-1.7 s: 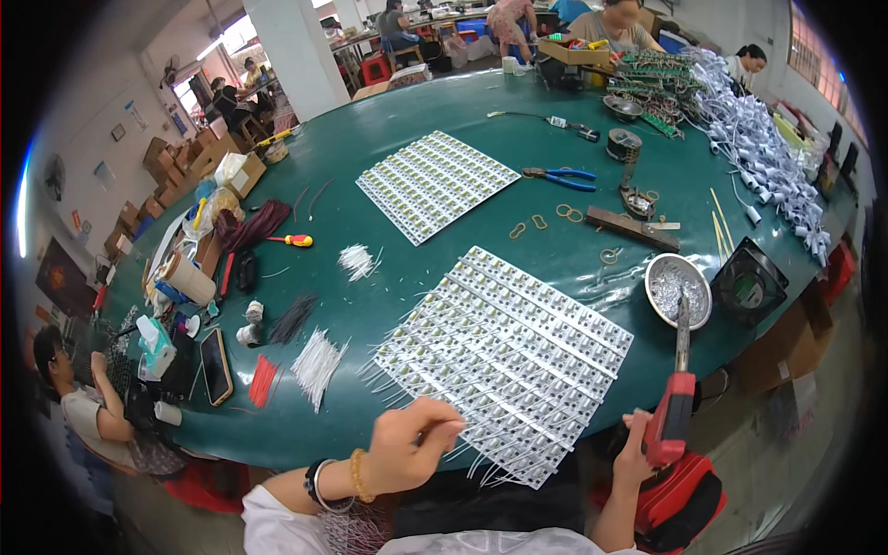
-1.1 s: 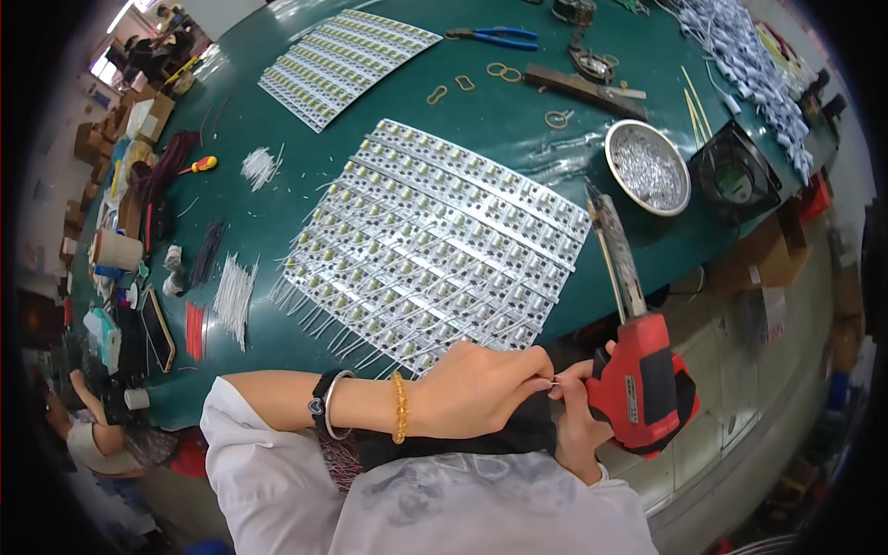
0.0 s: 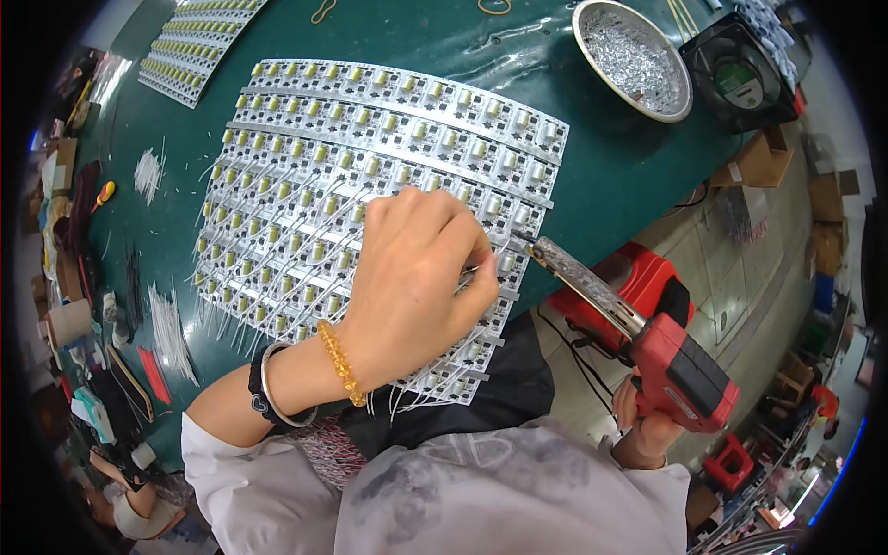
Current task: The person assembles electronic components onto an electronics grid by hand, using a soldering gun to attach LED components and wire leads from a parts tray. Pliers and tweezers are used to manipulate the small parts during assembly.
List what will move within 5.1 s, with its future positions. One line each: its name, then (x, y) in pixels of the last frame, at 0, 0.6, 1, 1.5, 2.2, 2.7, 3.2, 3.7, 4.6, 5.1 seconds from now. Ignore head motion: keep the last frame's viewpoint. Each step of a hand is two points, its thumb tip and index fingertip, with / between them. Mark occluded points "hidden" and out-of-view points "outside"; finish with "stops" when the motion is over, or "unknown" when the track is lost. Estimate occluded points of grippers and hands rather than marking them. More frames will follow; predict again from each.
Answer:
red soldering gun: (658, 347) (664, 351) (671, 330) (671, 291) (664, 316) (677, 312) (680, 344) (662, 355) (669, 356) (706, 321)
few short white wires: hidden hidden hidden hidden (167, 162) (190, 153) (505, 250) (510, 238) (514, 235) (295, 194)
left hand: (475, 263)/(471, 261) (476, 263)/(473, 262) (478, 260)/(468, 251) (154, 197)/(151, 202) (155, 185)/(148, 187) (184, 164)/(182, 167) (492, 265)/(483, 256) (500, 245)/(484, 250) (501, 242)/(484, 251) (479, 236)/(461, 235)
right hand: (654, 439)/(647, 355) (640, 433)/(639, 360) (669, 414)/(643, 330) (664, 358)/(648, 295) (645, 373)/(639, 321) (664, 377)/(657, 317) (666, 423)/(642, 343) (659, 432)/(634, 357) (653, 435)/(638, 368) (660, 383)/(674, 314)

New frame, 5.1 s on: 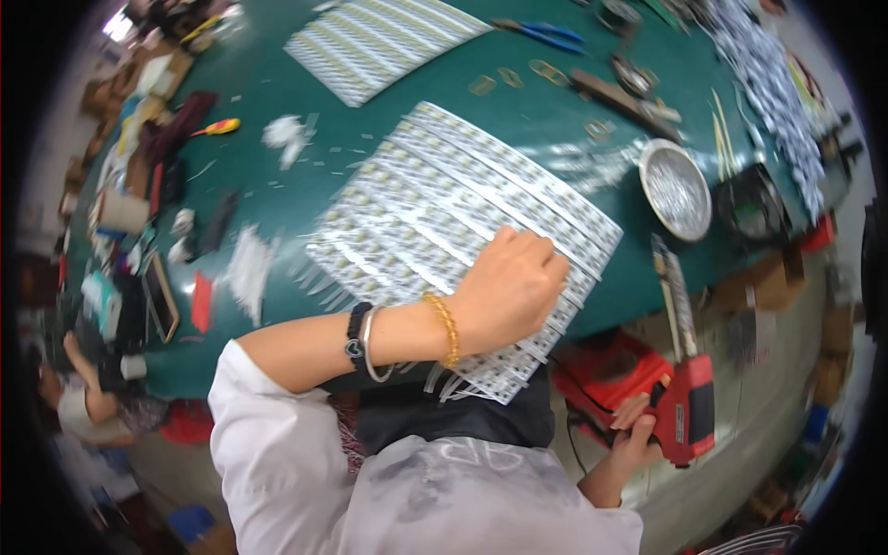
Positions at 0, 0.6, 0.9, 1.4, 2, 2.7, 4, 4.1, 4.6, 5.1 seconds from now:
red soldering gun: (687, 382) (694, 285) (682, 282) (648, 288) (619, 265) (615, 262) (695, 373) (720, 376) hidden hidden
LED circuit panel with wire leads: (462, 243) (471, 252) (473, 256) (463, 257) (481, 249) (473, 247) (464, 243) stops
few short white wires: (437, 216) (299, 145) stops
left hand: (554, 284)/(544, 280) (392, 161)/(402, 133) (380, 159)/(391, 132) (376, 160)/(389, 134) (370, 144)/(380, 124) (364, 141)/(376, 121) (262, 157)/(254, 134) (264, 154)/(255, 130) (295, 137)/(289, 125) (281, 133)/(282, 124)
right hand: (646, 419)/(665, 376) (644, 310)/(664, 286) (630, 315)/(648, 283) (598, 323)/(621, 290) (581, 301)/(591, 279) (574, 300)/(596, 265) (641, 370)/(659, 376) (663, 373)/(683, 379) unknown

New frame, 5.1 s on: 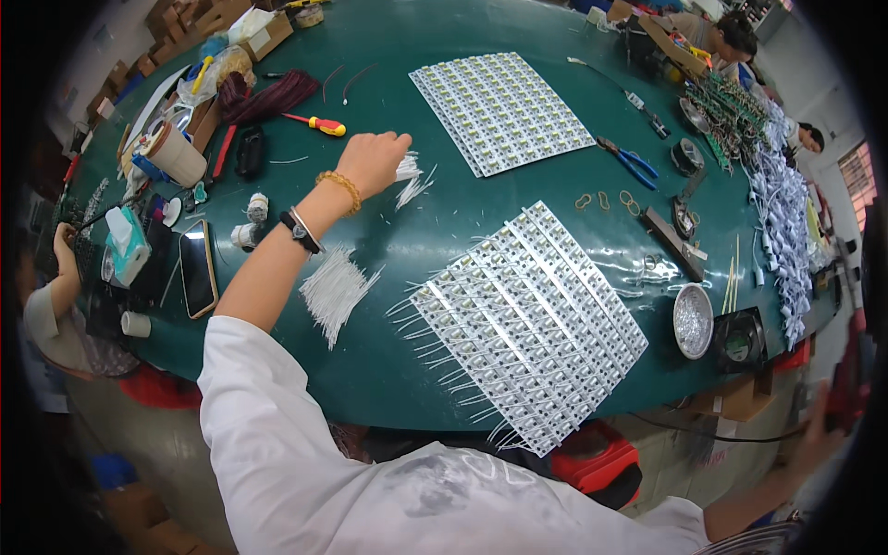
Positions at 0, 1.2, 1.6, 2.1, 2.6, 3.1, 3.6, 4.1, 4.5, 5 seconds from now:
red soldering gun: hidden (667, 257) (644, 267) (628, 266) (608, 272) (603, 274) (598, 276) (598, 279) (606, 280) (610, 281)
bunch of short white wires: (409, 157) (520, 208) (501, 212) (503, 216) (497, 222) stops
left hand: (389, 163)/(394, 154) (513, 215)/(507, 220) (501, 218)/(493, 221) (506, 221)/(494, 224) (501, 225)/(489, 228) (501, 227)/(491, 229) unknown

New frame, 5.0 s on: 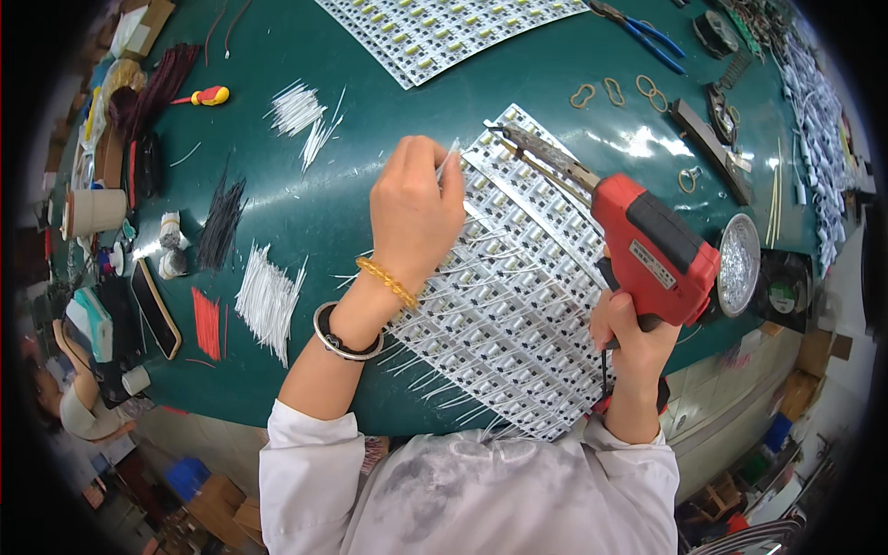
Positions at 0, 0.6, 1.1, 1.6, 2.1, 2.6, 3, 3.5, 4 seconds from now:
red soldering gun: (635, 226) (655, 244) (628, 236) (640, 238) (624, 237) (619, 240) (606, 250) (644, 258) (659, 276)
bunch of short white wires: (451, 153) (477, 142) (465, 140) (463, 138) (466, 143) (468, 142) (467, 142) (467, 141) (484, 151)
left hand: (455, 157)/(439, 164) (476, 149)/(466, 149) (468, 149)/(455, 153) (457, 143)/(451, 154) (467, 148)/(451, 153) (468, 151)/(450, 156) (468, 149)/(448, 156) (471, 150)/(452, 154) (485, 157)/(474, 162)
right hand: (598, 300)/(620, 253) (615, 316)/(632, 283) (616, 306)/(616, 261) (610, 310)/(617, 292) (602, 304)/(606, 276) (594, 311)/(608, 277) (579, 314)/(603, 278) (596, 330)/(616, 301) (618, 343)/(632, 306)

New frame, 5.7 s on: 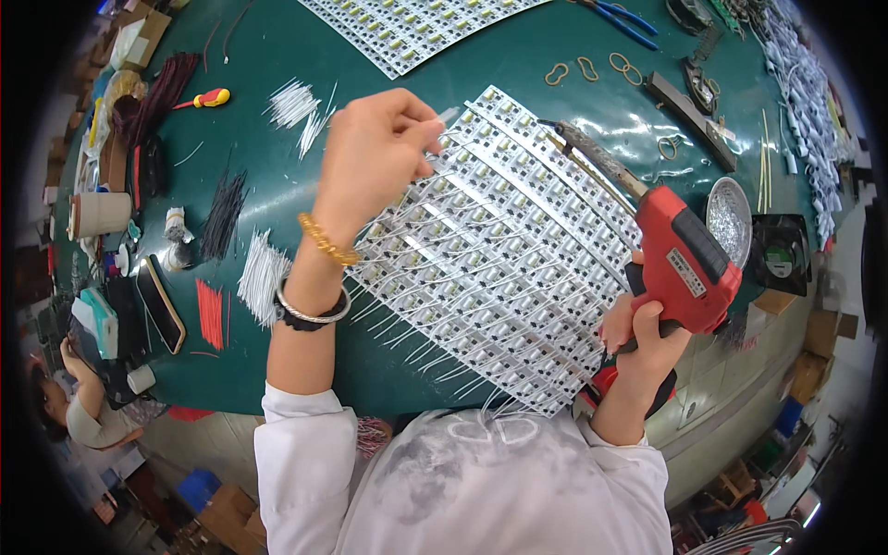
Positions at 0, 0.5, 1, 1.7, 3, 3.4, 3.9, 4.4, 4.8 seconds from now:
red soldering gun: (674, 236) (624, 223) (622, 225) (627, 230) (632, 242) (627, 241) (633, 247) (617, 241) (639, 251)
bunch of short white wires: (445, 118) (461, 141) (466, 143) (465, 143) (477, 151) stops
left hand: (440, 129)/(438, 129) (461, 142)/(447, 143) (463, 148)/(448, 150) (462, 148)/(448, 149) (474, 156)/(461, 168) stops
right hand: (640, 297)/(639, 281) (614, 290)/(613, 254) (612, 279)/(606, 258) (592, 299)/(614, 263) (615, 300)/(616, 270) (610, 302)/(616, 274) (606, 308)/(619, 274) (598, 299)/(616, 267) (597, 315)/(622, 282)

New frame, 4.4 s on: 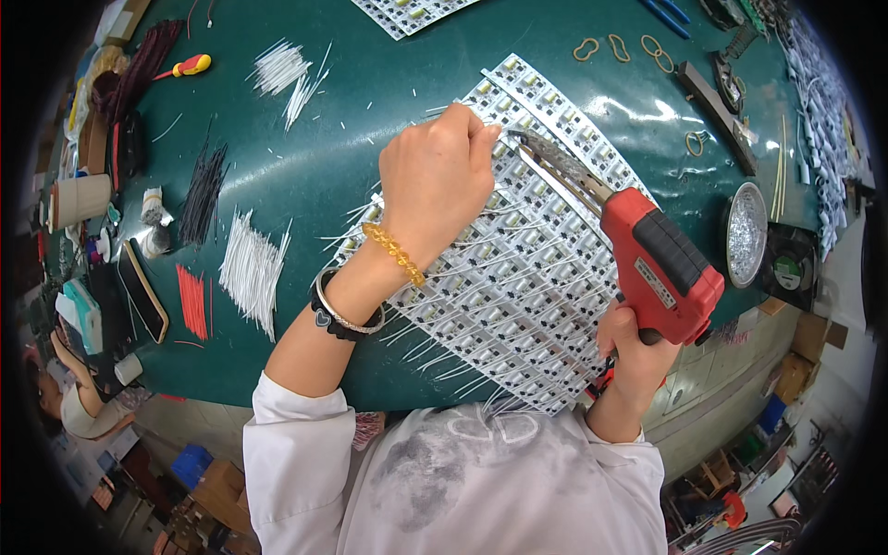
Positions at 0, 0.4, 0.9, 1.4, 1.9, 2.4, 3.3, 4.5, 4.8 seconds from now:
red soldering gun: (642, 243) (663, 256) (654, 256) (644, 256) (680, 262) (709, 292) (663, 272) (654, 268) (665, 273)
bunch of short white wires: (498, 129) (499, 128) (501, 138) (502, 137) (497, 136) (549, 152) (517, 145) stops
left hand: (492, 132)/(472, 142) (492, 132)/(474, 146) (496, 140)/(478, 146) (496, 141)/(477, 144) (497, 140)/(479, 140) (545, 150)/(524, 155) (513, 148)/(495, 154) stops
right hand: (619, 307)/(636, 268) (613, 320)/(641, 286) (617, 321)/(638, 287) (605, 321)/(626, 292) (654, 321)/(654, 280) (678, 347)/(674, 295) (635, 338)/(652, 294) (612, 338)/(633, 302) (616, 334)/(641, 297)

